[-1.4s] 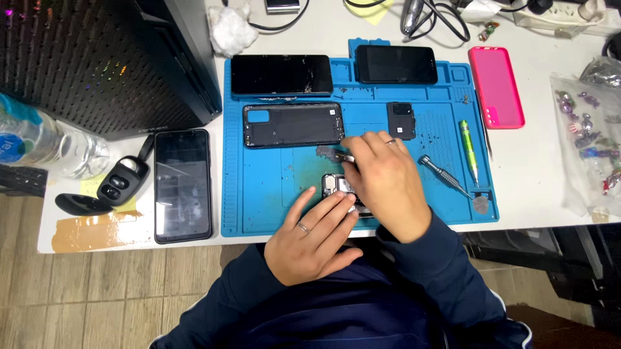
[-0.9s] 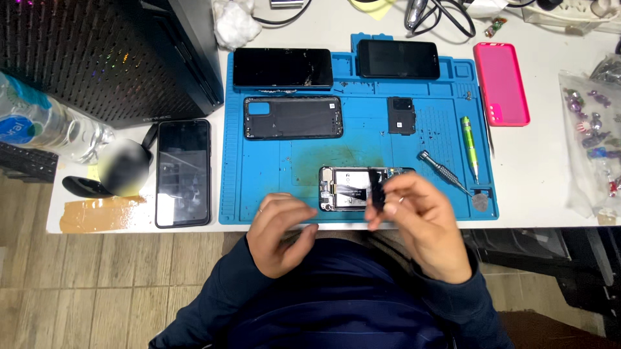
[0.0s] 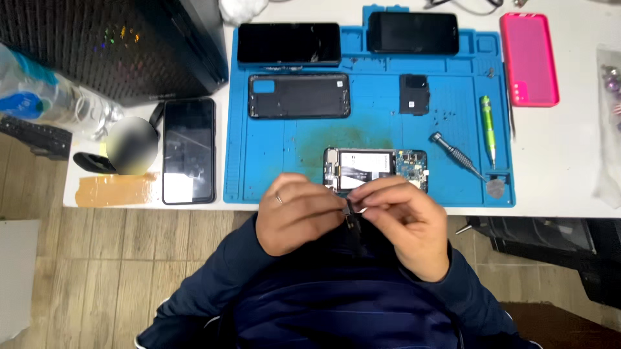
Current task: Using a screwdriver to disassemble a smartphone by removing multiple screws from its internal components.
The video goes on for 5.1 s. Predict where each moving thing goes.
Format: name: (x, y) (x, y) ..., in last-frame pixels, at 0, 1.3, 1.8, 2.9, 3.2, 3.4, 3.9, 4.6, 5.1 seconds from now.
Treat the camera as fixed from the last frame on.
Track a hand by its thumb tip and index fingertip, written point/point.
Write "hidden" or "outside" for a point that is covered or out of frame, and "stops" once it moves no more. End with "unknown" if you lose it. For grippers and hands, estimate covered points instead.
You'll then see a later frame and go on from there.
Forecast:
small black plastic speaker cover: (350, 215) (334, 172) (335, 172) (332, 171) (334, 168) (334, 167) (331, 172) stops
gray metal precision screwdriver: (456, 154) (456, 154) (456, 154) (456, 154) (456, 154) (456, 154) (456, 154) (454, 149) (445, 149)
left hand: (341, 215)/(343, 216) (336, 147)/(345, 142) (338, 190)/(348, 149) (336, 195)/(340, 160) (335, 197)/(337, 169) (318, 190)/(335, 167) (314, 177)/(331, 166) (329, 201)/(320, 134) (283, 140)/(284, 138)
right hand: (359, 215)/(363, 202) (399, 196)/(391, 193) (397, 197)/(389, 194) (393, 199)/(385, 196) (346, 209)/(341, 192) (334, 206)/(331, 187) (415, 178)/(413, 160) (446, 156)/(481, 128) (441, 154)/(490, 126)

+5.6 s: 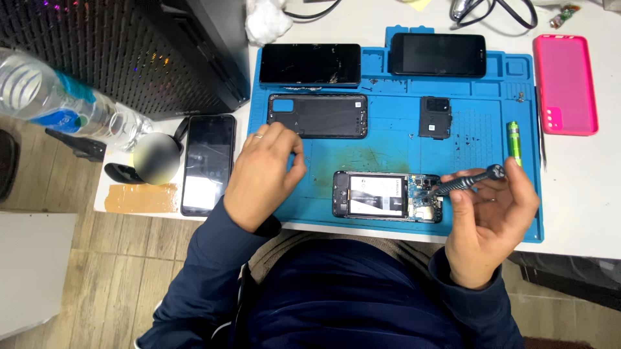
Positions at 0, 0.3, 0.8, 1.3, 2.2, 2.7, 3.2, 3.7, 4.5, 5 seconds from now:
gray metal precision screwdriver: (466, 181) (467, 180) (466, 180) (465, 179) (465, 179) (463, 179) (457, 180) (452, 180) (447, 182) (360, 168)
left hand: (296, 154)/(294, 155) (313, 168)/(316, 170) (335, 183)/(335, 186) (337, 183)/(337, 184) (338, 184)/(338, 184) (334, 183)/(338, 188) (323, 185)/(339, 187) (323, 187)/(338, 189) (320, 189)/(334, 191) (334, 215)/(333, 202)
right hand: (460, 186)/(512, 163) (456, 186)/(505, 161) (456, 186)/(506, 163) (456, 187)/(504, 164) (455, 186)/(504, 163) (453, 185)/(502, 162) (451, 186)/(499, 163) (449, 186)/(499, 165) (445, 186)/(495, 165) (369, 181)/(394, 152)

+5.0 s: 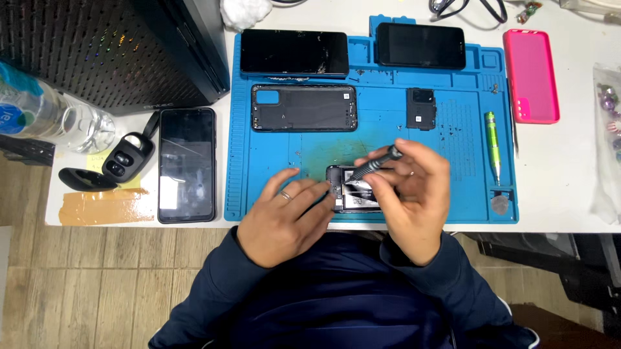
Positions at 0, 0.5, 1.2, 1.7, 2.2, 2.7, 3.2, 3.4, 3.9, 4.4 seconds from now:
gray metal precision screwdriver: (373, 165) (362, 160) (348, 163) (347, 162) (345, 173) (350, 170) (351, 169) (352, 177) (359, 167) (427, 178)
left hand: (335, 213)/(333, 199) (333, 210)/(329, 196) (331, 211)/(329, 197) (332, 211)/(329, 197) (328, 214)/(330, 201) (327, 212)/(330, 198) (327, 214)/(330, 199) (327, 216)/(329, 200) (304, 198)/(310, 190) (276, 165)/(283, 154)
right hand: (372, 176)/(401, 147) (360, 171)/(385, 141) (348, 177)/(358, 145) (348, 174)/(360, 146) (340, 183)/(355, 155) (346, 178)/(364, 151) (344, 179)/(369, 154) (346, 184)/(366, 161) (351, 178)/(384, 151) (415, 184)/(464, 168)

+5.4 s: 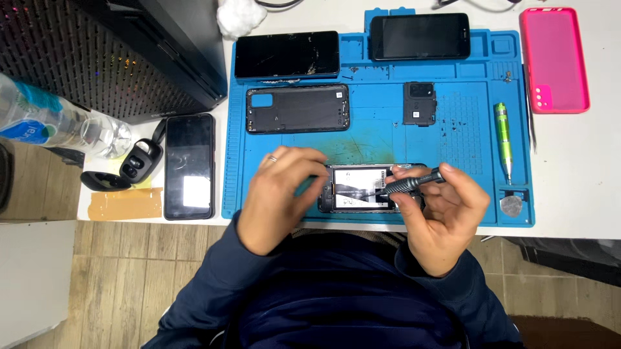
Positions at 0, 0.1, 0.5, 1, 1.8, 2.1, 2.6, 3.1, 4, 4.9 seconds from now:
gray metal precision screwdriver: (408, 183) (408, 184) (408, 183) (407, 183) (404, 181) (372, 168) (345, 160) (325, 167) (338, 159) (319, 171)
left hand: (323, 176)/(322, 175) (330, 178)/(330, 179) (331, 178)/(332, 179) (332, 179)/(334, 176) (316, 186)/(327, 185) (322, 197)/(323, 189) (322, 203)/(320, 192) stops
right hand: (396, 192)/(446, 172) (397, 193)/(444, 172) (394, 194)/(442, 172) (393, 194)/(442, 172) (392, 192)/(437, 170) (367, 178)/(404, 151) (343, 171)/(364, 143) (331, 178)/(327, 153) (329, 172)/(351, 147) (328, 180)/(325, 160)

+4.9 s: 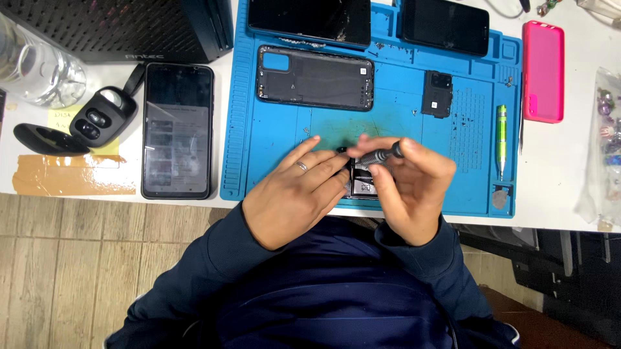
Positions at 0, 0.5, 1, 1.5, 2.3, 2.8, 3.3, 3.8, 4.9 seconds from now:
gray metal precision screwdriver: (378, 156) (456, 146) (467, 162) (469, 166) stops
left hand: (348, 189)/(350, 174) (284, 165)/(299, 160) (297, 133)/(299, 133) (305, 132)/(310, 128) (301, 126)/(305, 130) (303, 127)/(305, 132) (304, 128)/(305, 132) (321, 161)/(332, 163) (344, 170)/(349, 175)
right hand: (375, 167)/(403, 146) (430, 147)/(501, 129) (448, 161)/(517, 147) (448, 170)/(518, 151) (452, 175)/(518, 152) (448, 175)/(514, 151) stops

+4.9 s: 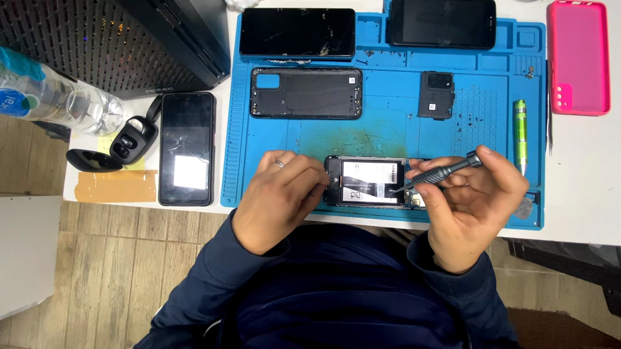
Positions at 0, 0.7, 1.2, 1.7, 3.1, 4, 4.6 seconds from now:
left hand: (322, 179)/(325, 184) (325, 183)/(325, 186) (322, 182)/(325, 186) (320, 181)/(325, 179) (307, 185)/(315, 188) (323, 184)/(329, 186) (317, 189)/(326, 186)

